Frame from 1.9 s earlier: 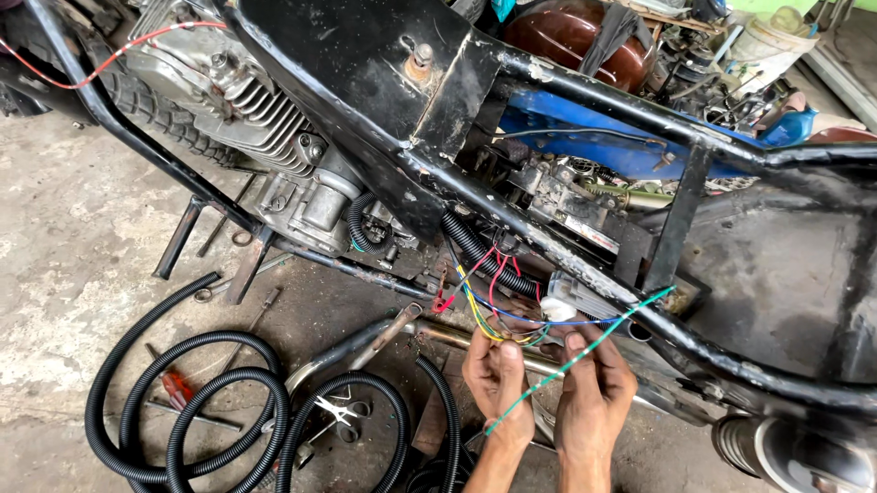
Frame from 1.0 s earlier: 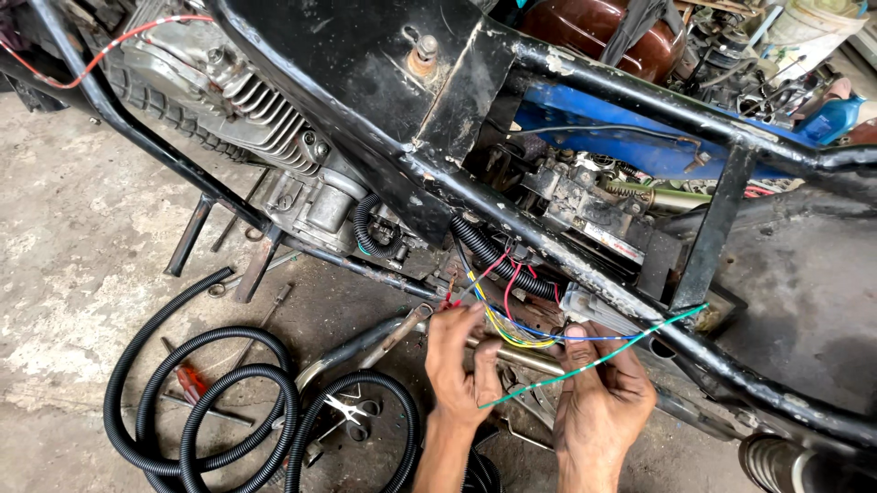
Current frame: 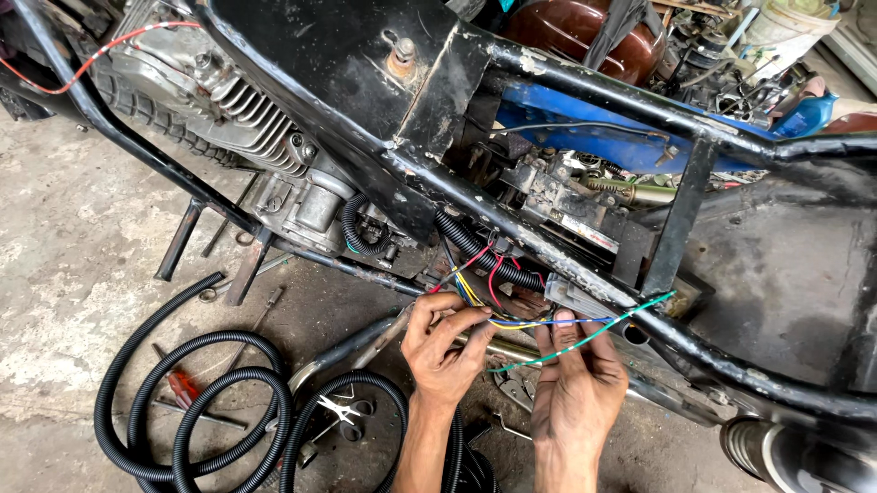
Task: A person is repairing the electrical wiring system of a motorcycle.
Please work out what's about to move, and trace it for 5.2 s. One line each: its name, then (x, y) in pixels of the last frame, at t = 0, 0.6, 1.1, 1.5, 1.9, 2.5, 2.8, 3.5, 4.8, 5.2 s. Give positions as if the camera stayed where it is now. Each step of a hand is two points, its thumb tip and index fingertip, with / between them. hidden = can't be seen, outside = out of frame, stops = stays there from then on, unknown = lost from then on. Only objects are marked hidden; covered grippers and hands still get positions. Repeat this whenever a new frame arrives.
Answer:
left hand: (493, 317)/(484, 312) (518, 326)/(494, 310) (526, 304)/(499, 285) (444, 290)/(435, 283) (445, 300)/(453, 285) (426, 290)/(460, 279) (467, 329)/(472, 300) (470, 325)/(458, 323) (525, 309)/(523, 309) (524, 302)/(535, 302)
right hand: (562, 324)/(571, 319) (549, 331)/(561, 325) (541, 340)/(557, 326) (540, 341)/(562, 326) (551, 335)/(572, 323) (543, 342)/(566, 327) (531, 334)/(560, 320) (539, 305)/(561, 322) (550, 323)/(556, 314) (539, 323)/(549, 318)

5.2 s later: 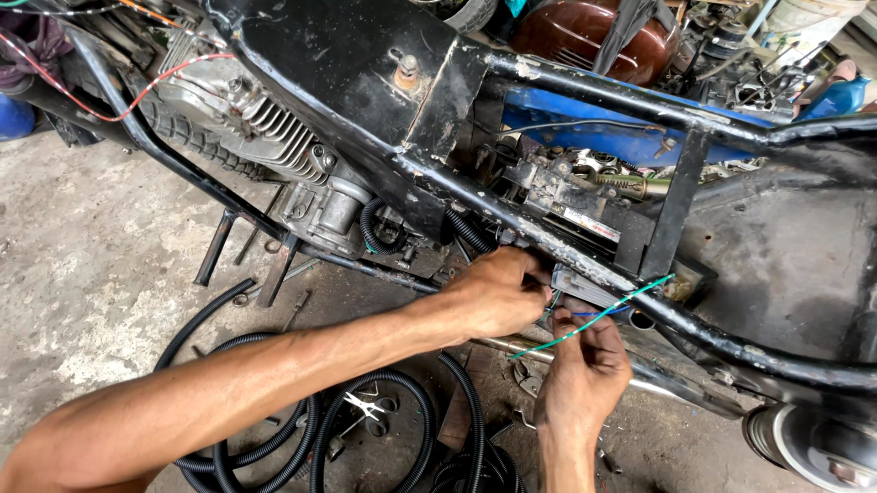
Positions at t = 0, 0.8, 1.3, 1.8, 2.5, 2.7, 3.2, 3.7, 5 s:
multicolored wiring harness with white connector and black sleeve: (545, 299) (548, 294) (529, 291) (519, 295) (516, 293) (514, 294) (511, 293) (516, 292) (520, 277)
left hand: (544, 295)/(555, 295) (548, 289)/(547, 282) (536, 322)/(536, 296) (501, 341)/(525, 298) (459, 293)/(460, 270) (477, 273)/(467, 267) (488, 273)/(474, 259) (478, 281)/(474, 266) (551, 323)/(546, 288)
right hand: (559, 315)/(569, 310) (559, 318)/(573, 315) (570, 303)/(576, 310) (563, 311)/(572, 301) (554, 323)/(572, 310) (553, 322)/(574, 309) (563, 322)/(575, 309) (559, 312)/(575, 310) (589, 309)/(568, 330)

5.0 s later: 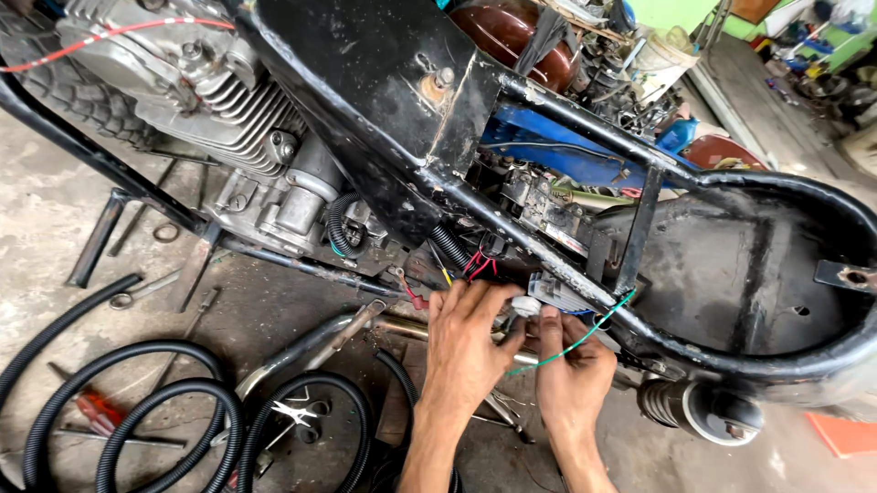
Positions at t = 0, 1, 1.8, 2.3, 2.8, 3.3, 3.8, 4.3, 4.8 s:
multicolored wiring harness with white connector and black sleeve: (491, 282) (494, 299) (491, 302) (494, 297) (496, 299) stops
black electrical box with green wire: (641, 281) (641, 281) (644, 295) (646, 297) (648, 278) (641, 277) (649, 273) (632, 270) (639, 263)
left hand: (521, 325)/(519, 294) (572, 332)/(559, 322) (601, 340)/(583, 335) (601, 337)/(582, 326) (605, 324)/(590, 325) (598, 320)/(584, 337) (586, 320)/(581, 335) (576, 326)/(580, 335) (585, 319)/(588, 320)
right hand: (551, 312)/(530, 331) (592, 332)/(605, 328) (645, 318)/(646, 294) (640, 283)/(642, 284) (656, 274)/(655, 271) (648, 311)/(663, 284) (674, 307)/(633, 252) (658, 308)/(640, 266) (659, 304)/(653, 262)

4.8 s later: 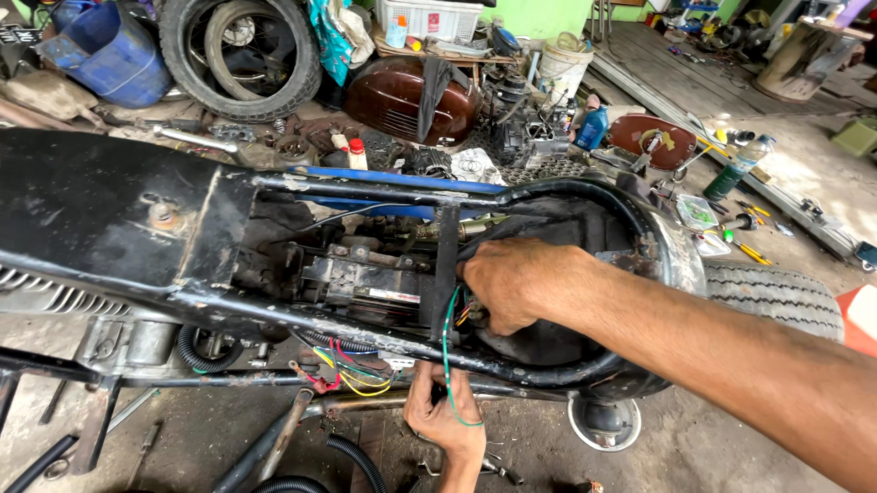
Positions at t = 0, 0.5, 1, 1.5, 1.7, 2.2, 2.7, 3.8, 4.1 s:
black electrical box with green wire: (469, 299) (472, 291) (476, 306) (485, 314) (488, 315) (483, 306) (480, 308) (454, 306) (459, 309)
left hand: (450, 364)/(451, 364) (449, 366)/(440, 370) (442, 364)/(425, 370) (444, 363)/(425, 369) (445, 363)/(424, 366) (444, 361)/(422, 363) (436, 366)/(421, 369) (431, 370)/(418, 400) (427, 368)/(420, 361)
right hand: (490, 335)/(484, 293) (490, 336)/(511, 305) (491, 354)/(495, 314) (513, 357)/(474, 297) (529, 365)/(459, 258) (514, 356)/(460, 226) (505, 362)/(472, 259) (482, 355)/(438, 264) (487, 351)/(436, 262)

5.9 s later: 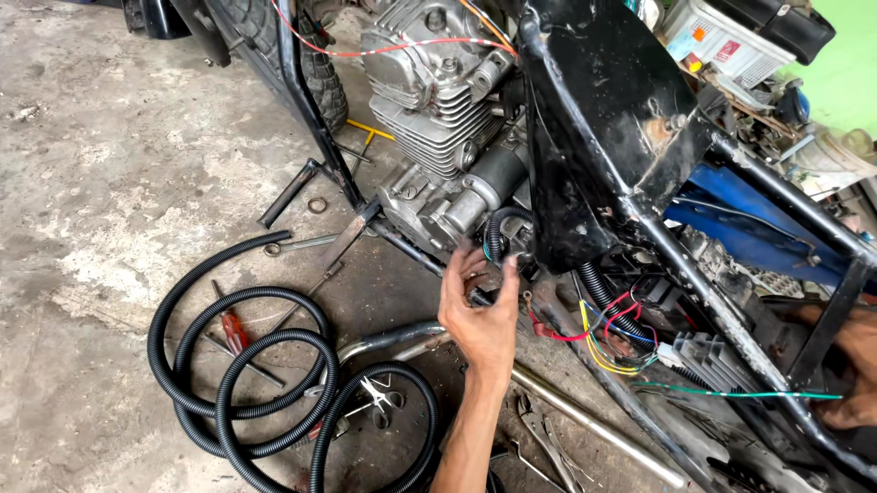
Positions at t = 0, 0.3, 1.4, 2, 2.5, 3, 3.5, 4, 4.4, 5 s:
multicolored wiring harness with white connector and black sleeve: (623, 336) (623, 336) (623, 336) (626, 353) (633, 349) (640, 345) (637, 347) (612, 332) (689, 344) (679, 343)
black electrical box with green wire: hidden hidden (811, 385) (818, 368) (810, 363) (832, 369) outside (825, 370) (782, 364) (769, 364)
left hand: (512, 259)/(466, 243) (501, 258)/(483, 249) (684, 435)/(681, 436) (721, 422)/(706, 426) (732, 402)/(713, 410) (750, 413)/(730, 414) (744, 405)/(742, 406) (703, 406)/(696, 431) (814, 399)/(798, 396) (798, 408)/(787, 425)

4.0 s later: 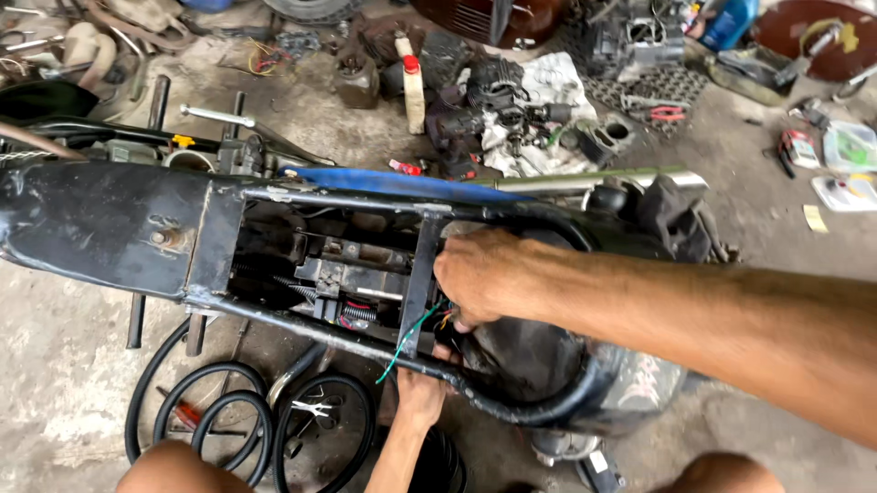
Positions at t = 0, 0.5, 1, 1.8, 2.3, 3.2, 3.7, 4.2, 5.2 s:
multicolored wiring harness with white connector and black sleeve: (359, 322) (354, 337) (354, 335) (360, 329) (355, 332) (358, 335) (360, 337) (349, 335) (346, 341)
black electrical box with green wire: (445, 310) (441, 306) (444, 305) (447, 294) (445, 291) (438, 291) (432, 301) (429, 292) (439, 298)
left hand: (443, 345)/(445, 366) (442, 338)/(444, 334) (448, 342)/(447, 358) (454, 348)/(436, 345) (442, 343)/(412, 332) (440, 344)/(404, 326) (448, 358)/(401, 337) (443, 347)/(401, 346) (315, 343)/(304, 340)
right hand: (463, 333)/(473, 297) (443, 318)/(473, 297) (448, 317)/(476, 296) (469, 291)/(477, 282) (468, 301)/(472, 288) (460, 336)/(422, 250) (459, 362)/(431, 267) (474, 339)/(427, 249) (473, 326)/(425, 244)

